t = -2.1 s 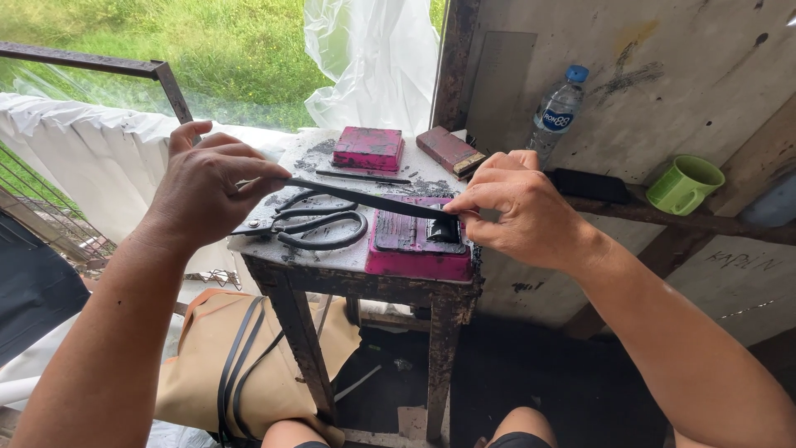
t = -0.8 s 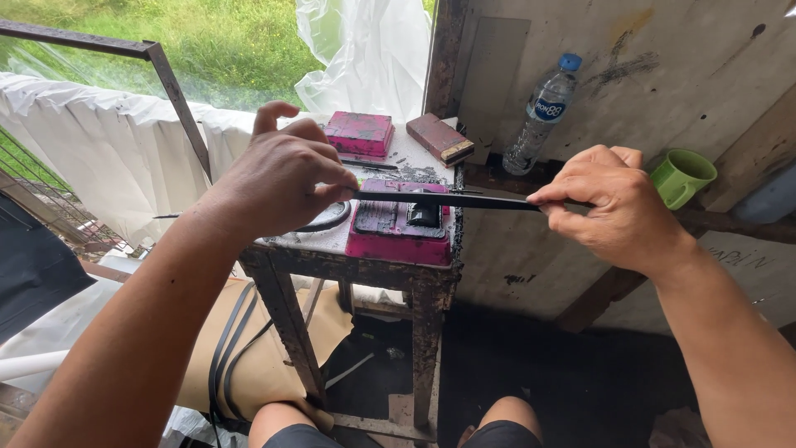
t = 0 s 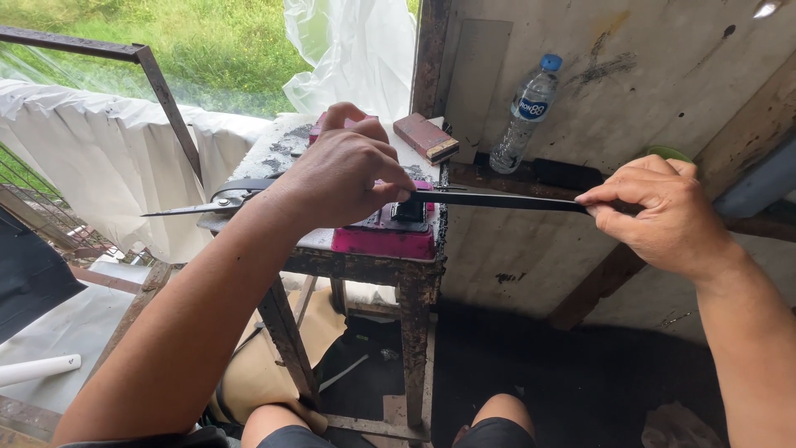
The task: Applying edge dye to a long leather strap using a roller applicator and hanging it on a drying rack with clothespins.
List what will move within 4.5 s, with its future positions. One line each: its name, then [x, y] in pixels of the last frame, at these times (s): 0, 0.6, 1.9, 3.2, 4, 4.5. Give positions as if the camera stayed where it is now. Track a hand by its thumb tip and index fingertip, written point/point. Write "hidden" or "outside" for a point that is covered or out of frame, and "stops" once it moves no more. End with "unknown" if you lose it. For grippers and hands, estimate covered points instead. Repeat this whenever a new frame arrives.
long black leather strap: [485, 200] [485, 209] [410, 193] [449, 193] [374, 192] [438, 200]
left hand: [412, 201]/[413, 198] [427, 198]/[430, 200] [353, 192]/[354, 186] [428, 193]/[427, 188] [317, 190]/[318, 183] [378, 199]/[376, 198]
right hand: [594, 208]/[583, 208] [579, 219]/[548, 215] [487, 195]/[469, 194] [478, 199]/[467, 195] [448, 194]/[431, 195] [509, 201]/[492, 199]

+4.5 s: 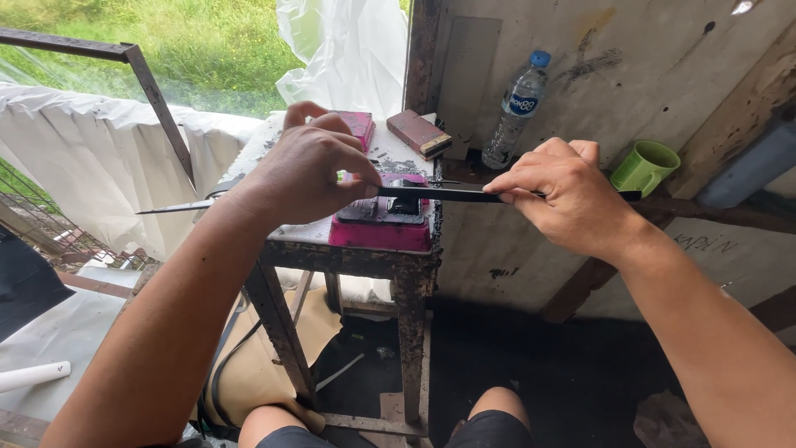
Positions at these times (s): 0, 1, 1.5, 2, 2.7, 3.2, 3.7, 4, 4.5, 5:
long black leather strap: [435, 194] [481, 197] [420, 190] [348, 183] [401, 192] [462, 197] [499, 202] [507, 201] [478, 194] [394, 182]
left hand: [376, 194]/[374, 192] [441, 187]/[443, 184] [369, 192]/[366, 184] [267, 180]/[267, 166] [320, 186]/[324, 180] [388, 191]/[387, 194] [421, 190]/[422, 188] [434, 183]/[434, 185] [441, 186]/[441, 178] [307, 182]/[305, 172]
right hand: [504, 194]/[488, 192] [547, 212]/[525, 211] [488, 192]/[472, 186] [442, 187]/[422, 185] [497, 197]/[480, 196] [557, 205]/[541, 203] [589, 216]/[572, 206] [586, 227]/[564, 225] [521, 197]/[498, 189] [487, 185]/[471, 180]

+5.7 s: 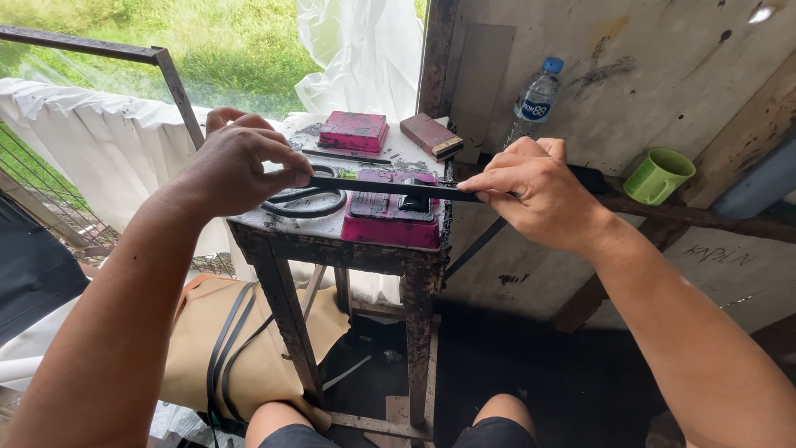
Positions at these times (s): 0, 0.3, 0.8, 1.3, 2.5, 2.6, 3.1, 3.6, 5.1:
long black leather strap: [392, 188] [431, 192] [498, 200] [530, 207] [434, 182] [421, 180] [387, 187] [428, 191] [542, 208]
left hand: [309, 178]/[311, 167] [346, 184]/[346, 177] [414, 191]/[413, 191] [443, 178]/[442, 182] [348, 180]/[344, 169] [330, 177]/[328, 165] [293, 180]/[295, 173] [339, 183]/[340, 182] [468, 177]/[464, 176]
right hand: [482, 192]/[466, 192] [521, 198]/[506, 195] [587, 212]/[572, 207] [604, 226]/[579, 219] [513, 191]/[495, 185] [501, 190]/[485, 183] [471, 197]/[449, 193] [511, 200]/[491, 195] [587, 220]/[557, 228]

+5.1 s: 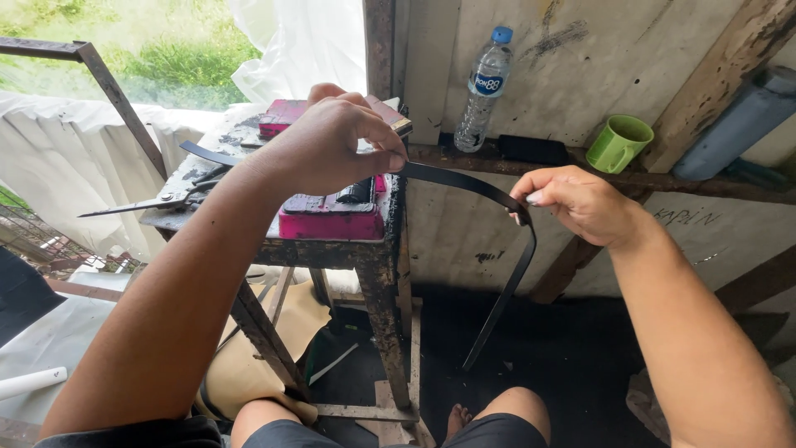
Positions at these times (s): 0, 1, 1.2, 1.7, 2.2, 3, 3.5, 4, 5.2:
long black leather strap: [488, 190] [377, 173] [362, 175] [375, 179] [439, 180] [504, 194] [508, 190] [501, 193] [403, 177]
left hand: [403, 164]/[402, 164] [252, 171]/[259, 162] [229, 172]/[238, 163] [244, 176]/[249, 175] [316, 176]/[315, 177] [373, 161]/[375, 165] [403, 149]/[401, 151] [395, 157]/[396, 156] [220, 173]/[226, 173]
right hand: [537, 199]/[509, 208] [433, 179]/[412, 174] [419, 183]/[396, 176] [428, 184]/[405, 178] [492, 186]/[474, 179] [538, 200]/[522, 194] [534, 187]/[508, 206] [487, 170]/[472, 171] [428, 179]/[405, 174]

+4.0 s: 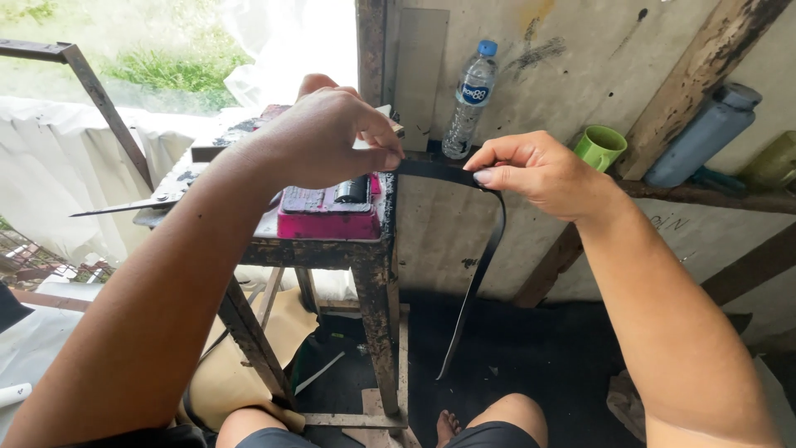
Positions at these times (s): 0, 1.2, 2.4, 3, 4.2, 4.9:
long black leather strap: [495, 197] [401, 181] [492, 189] [539, 192] [577, 141] [555, 146]
left hand: [396, 161]/[395, 161] [220, 177]/[225, 176] [333, 181]/[334, 177] [355, 178]/[353, 179] [367, 166]/[365, 170] [361, 170]/[355, 168]
right hand: [480, 175]/[466, 176] [424, 184]/[403, 178] [517, 190]/[506, 183] [565, 193]/[555, 184] [604, 137]/[601, 129] [580, 142]/[575, 134]

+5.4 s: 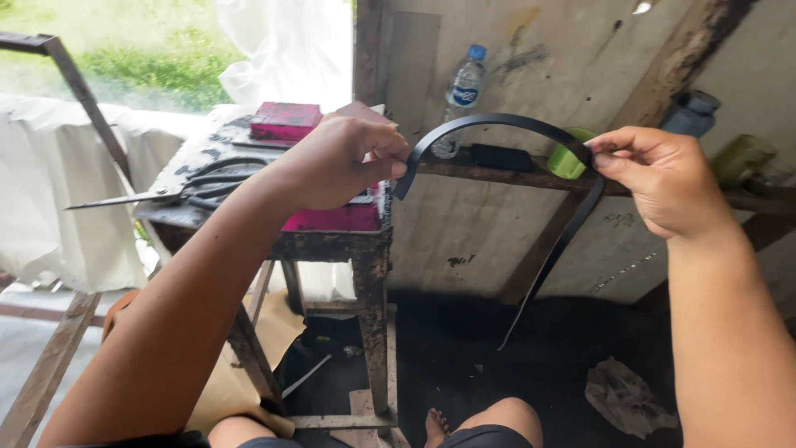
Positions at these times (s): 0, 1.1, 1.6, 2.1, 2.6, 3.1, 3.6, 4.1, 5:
long black leather strap: [585, 156] [589, 183] [672, 186] outside outside outside outside outside outside
left hand: [402, 167]/[398, 171] [487, 132]/[481, 139] [651, 75]/[630, 98] unknown
right hand: [596, 160]/[593, 145] [585, 222]/[580, 212] [673, 219]/[659, 212] outside outside outside outside outside outside

